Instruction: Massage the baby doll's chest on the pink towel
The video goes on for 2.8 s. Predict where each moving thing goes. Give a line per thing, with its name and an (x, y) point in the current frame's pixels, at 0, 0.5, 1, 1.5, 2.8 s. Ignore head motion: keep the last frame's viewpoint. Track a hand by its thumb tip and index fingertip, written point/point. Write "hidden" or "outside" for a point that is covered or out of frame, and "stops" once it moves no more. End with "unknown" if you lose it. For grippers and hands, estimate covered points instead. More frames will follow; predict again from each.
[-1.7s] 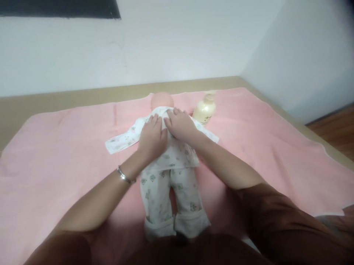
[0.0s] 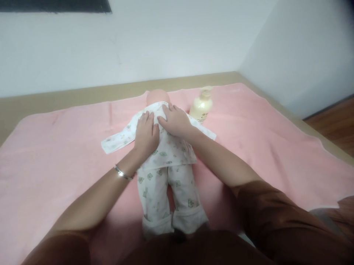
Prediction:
right hand: (160, 117)/(164, 107) (160, 117)/(165, 115) (157, 127)/(159, 119) (160, 117)/(167, 107) (157, 126)/(153, 117)

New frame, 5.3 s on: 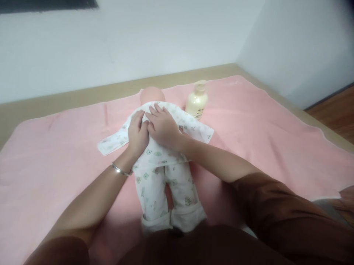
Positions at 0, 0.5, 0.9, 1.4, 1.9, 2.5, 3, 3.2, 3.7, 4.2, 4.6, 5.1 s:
right hand: (151, 122)/(144, 115) (148, 124)/(141, 119) (158, 102)/(135, 91) (192, 62)/(191, 43) (184, 79)/(185, 89) (186, 82)/(185, 91) (186, 82)/(184, 90) (187, 83)/(184, 89) (188, 82)/(185, 88) (188, 74)/(187, 84) (179, 75)/(183, 88) (184, 76)/(186, 90)

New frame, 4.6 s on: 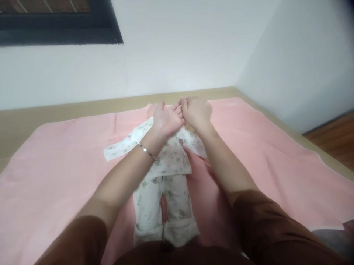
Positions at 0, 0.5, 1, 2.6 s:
left hand: (164, 101)/(183, 99) (125, 107)/(138, 101) (86, 106)/(106, 89) unknown
right hand: (183, 97)/(186, 106) (187, 97)/(188, 108) (190, 103)/(187, 108) (92, 162)/(101, 102)

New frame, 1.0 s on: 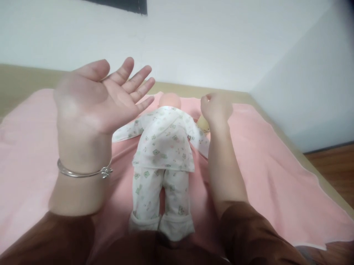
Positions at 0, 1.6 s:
right hand: (208, 99)/(203, 104) (118, 142)/(133, 71)

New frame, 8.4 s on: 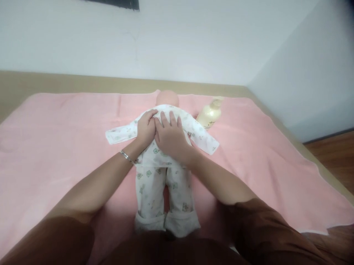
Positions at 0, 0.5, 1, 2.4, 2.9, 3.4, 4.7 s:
right hand: (157, 130)/(155, 118) (159, 128)/(157, 116) (148, 143)/(136, 129) (147, 134)/(147, 118) (120, 184)/(109, 166) (166, 116)/(166, 105) (169, 125)/(166, 126)

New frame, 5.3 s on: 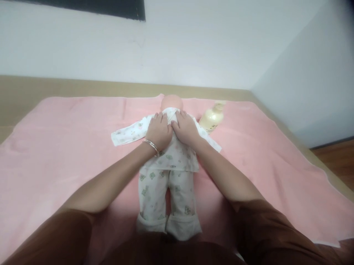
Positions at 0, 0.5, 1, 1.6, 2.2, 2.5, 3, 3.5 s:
left hand: (169, 124)/(166, 115) (164, 119)/(165, 121) (169, 126)/(169, 119) (164, 120)/(165, 118) (169, 125)/(167, 121) (164, 117)/(165, 120) (170, 126)/(170, 118) (163, 120)/(163, 114)
right hand: (174, 121)/(175, 113) (169, 130)/(171, 120) (175, 120)/(178, 117) (172, 123)/(174, 117) (173, 120)/(179, 112) (170, 125)/(174, 116) (173, 119)/(178, 114) (171, 123)/(173, 112)

